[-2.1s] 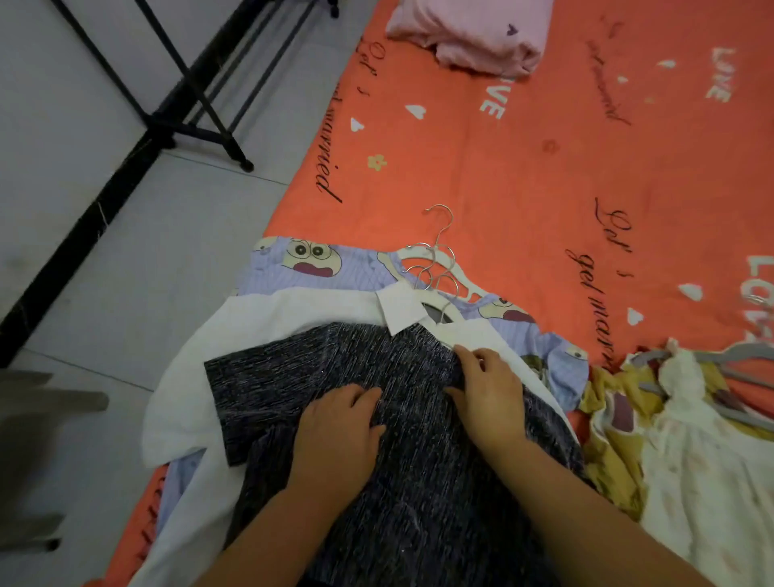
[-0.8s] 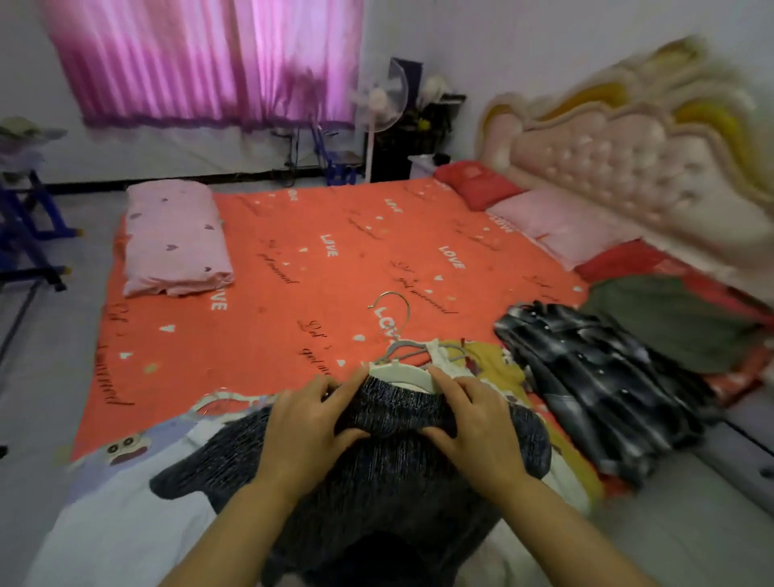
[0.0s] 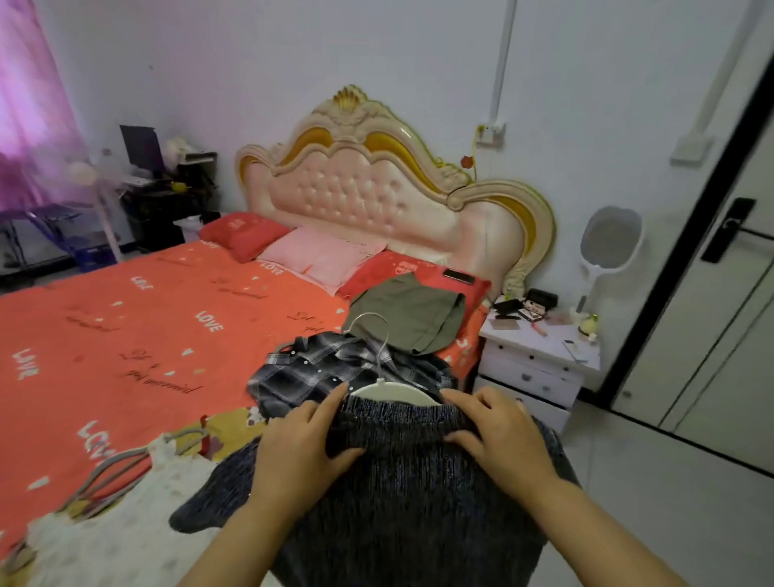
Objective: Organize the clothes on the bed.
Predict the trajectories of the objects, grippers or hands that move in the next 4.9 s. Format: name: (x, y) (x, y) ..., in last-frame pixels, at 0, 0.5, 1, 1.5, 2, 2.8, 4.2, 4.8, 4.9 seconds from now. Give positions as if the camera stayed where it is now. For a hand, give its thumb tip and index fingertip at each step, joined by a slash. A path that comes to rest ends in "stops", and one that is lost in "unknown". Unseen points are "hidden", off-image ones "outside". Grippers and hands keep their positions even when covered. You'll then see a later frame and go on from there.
dark speckled top on hanger: (399, 502) (454, 368) (458, 293) (468, 259) (440, 256) (395, 266) (402, 260) (402, 260) hidden
left hand: (359, 473)/(345, 396) (429, 357)/(415, 316) (438, 284)/(421, 259) (438, 261)/(417, 247) (415, 260)/(398, 249) (372, 281)/(356, 279) (369, 291)/(350, 289) (433, 416)/(414, 430) (436, 443)/(418, 462)
right hand: (442, 431)/(442, 389) (488, 327)/(484, 309) (480, 267)/(476, 255) (466, 244)/(459, 237) (444, 244)/(437, 239) (386, 266)/(381, 264) (376, 282)/(363, 280) (407, 382)/(383, 381) (405, 400)/(379, 402)

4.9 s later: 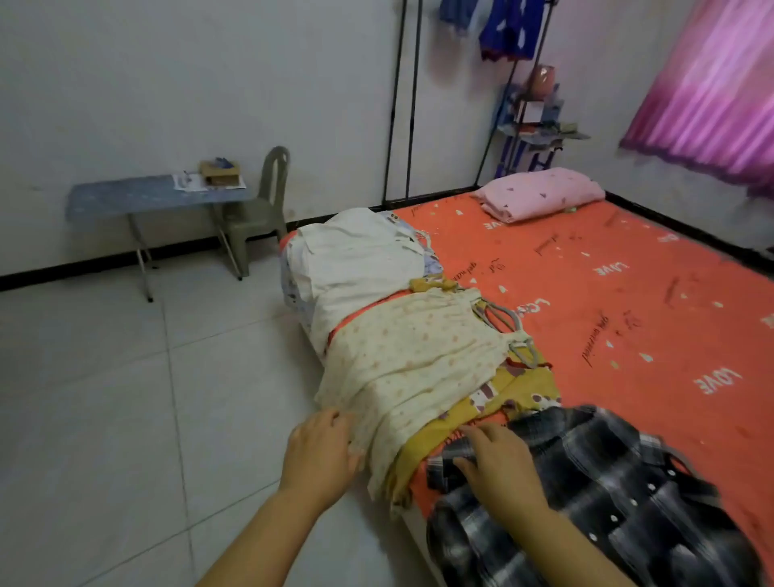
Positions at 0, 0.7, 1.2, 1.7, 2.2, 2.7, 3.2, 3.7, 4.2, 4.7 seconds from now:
plain white collared shirt on hanger: (357, 260) (357, 260) (357, 260) (357, 260) (357, 260) (375, 269) (374, 256) (369, 215) (339, 205) (292, 256)
left hand: (368, 440)/(358, 407) (290, 268)/(288, 251) (294, 214)/(299, 202) (333, 195)/(339, 187) (369, 199)/(378, 195) (395, 224)/(402, 219) (404, 217)/(411, 214) (392, 183)/(404, 177) (364, 175)/(374, 165) (326, 215)/(334, 209)
right hand: (449, 453)/(455, 421) (340, 281)/(349, 270) (323, 232)/(337, 227) (354, 212)/(365, 212) (385, 213)/(397, 215) (414, 235)/(419, 238) (412, 231)/(416, 228) (395, 189)/(403, 179) (366, 177)/(376, 172) (314, 236)/(317, 246)

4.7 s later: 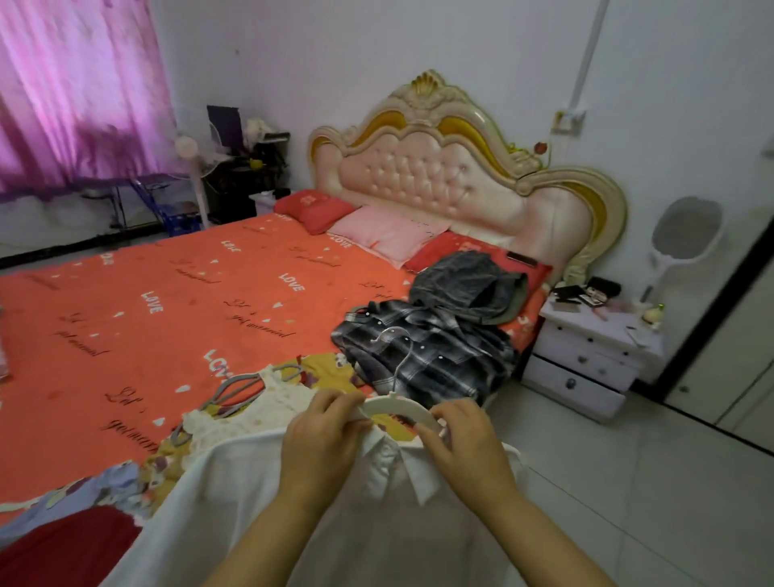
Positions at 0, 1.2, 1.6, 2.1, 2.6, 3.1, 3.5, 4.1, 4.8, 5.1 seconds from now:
plain white collared shirt on hanger: (381, 533) (528, 277) (518, 262) (459, 252) (400, 282) (393, 343) (391, 357) stops
left hand: (361, 425)/(360, 404) (483, 272)/(478, 254) (462, 266)/(450, 253) (413, 262)/(405, 253) (367, 277)/(356, 273) (373, 338)/(355, 330) (372, 324)/(357, 319) (378, 320)/(356, 316) (368, 551)/(320, 571) outside
right hand: (416, 424)/(427, 419) (521, 294)/(514, 268) (502, 272)/(491, 254) (443, 258)/(435, 246) (394, 277)/(385, 268) (382, 313)/(386, 323) (391, 309)/(381, 303) (390, 305)/(375, 299) (358, 464)/(323, 461) (240, 586)/(193, 584)

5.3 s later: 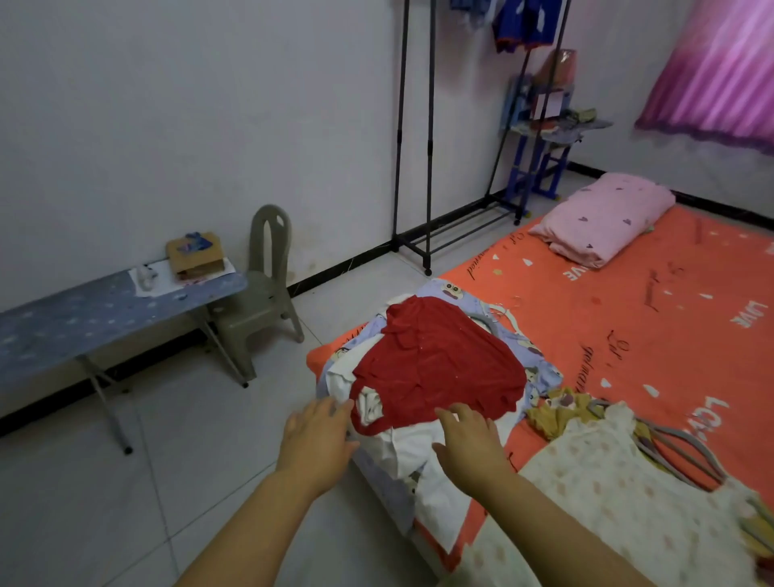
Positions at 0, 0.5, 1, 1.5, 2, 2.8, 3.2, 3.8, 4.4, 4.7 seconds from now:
red top on gray hanger: (435, 361) (435, 361) (435, 361) (437, 372) (442, 356) (420, 333) (422, 462) hidden hidden hidden
left hand: (361, 430)/(357, 390) (361, 327)/(369, 302) (420, 301)/(430, 285) (452, 311)/(457, 302) (461, 304)/(467, 293) (458, 290)/(477, 280) (491, 423)/(526, 414) unknown
right hand: (433, 437)/(436, 404) (410, 359)/(426, 342) (455, 330)/(468, 320) (492, 321)/(497, 326) (493, 319)/(497, 315) (474, 310)/(493, 295) (517, 499)/(564, 504) unknown

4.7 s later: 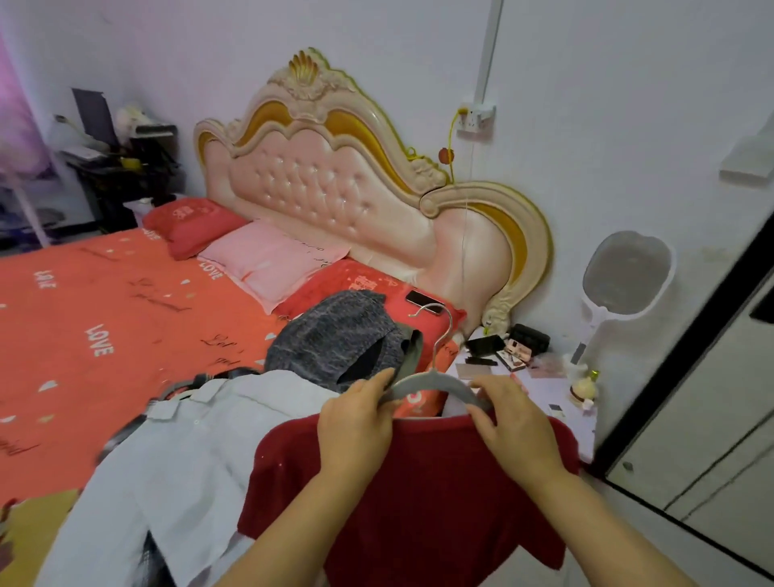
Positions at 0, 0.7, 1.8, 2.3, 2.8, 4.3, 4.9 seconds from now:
red top on gray hanger: (417, 508) (402, 322) (335, 348) (343, 345) stops
left hand: (394, 398)/(391, 362) (373, 285)/(360, 266) (314, 341)/(296, 332) (304, 317)/(287, 312) (262, 310)/(236, 305) unknown
right hand: (468, 413)/(467, 390) (411, 280)/(407, 267) (324, 318)/(317, 309) (321, 309)/(311, 302) (283, 304)/(267, 301) unknown

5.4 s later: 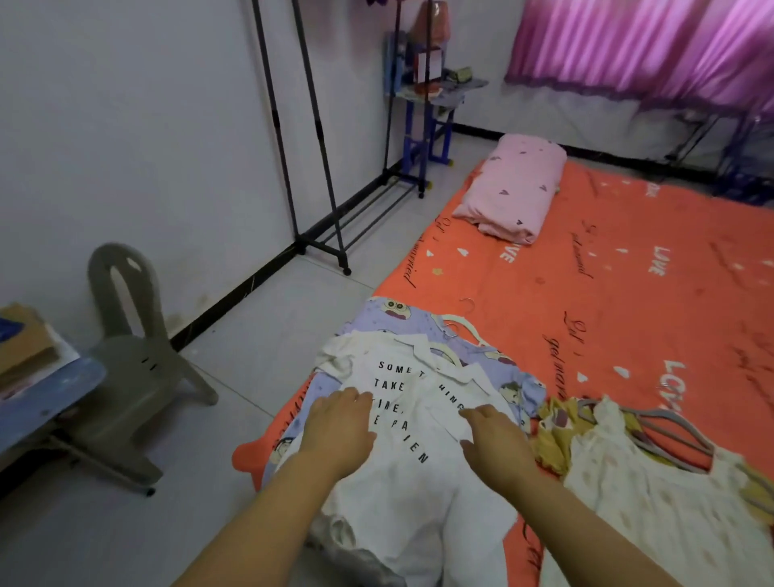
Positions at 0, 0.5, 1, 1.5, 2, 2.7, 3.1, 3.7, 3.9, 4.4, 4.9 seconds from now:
white shirt with black lettering on hanger: (411, 442) (411, 442) (409, 437) (412, 408) (444, 431) outside outside hidden hidden outside outside
left hand: (378, 423)/(370, 392) (395, 347)/(395, 332) (414, 354)/(414, 339) (430, 320)/(435, 300) (498, 343)/(510, 338) unknown
right hand: (459, 435)/(458, 404) (448, 371)/(450, 360) (455, 360)/(454, 352) (458, 343)/(457, 338) (516, 375)/(520, 360) unknown

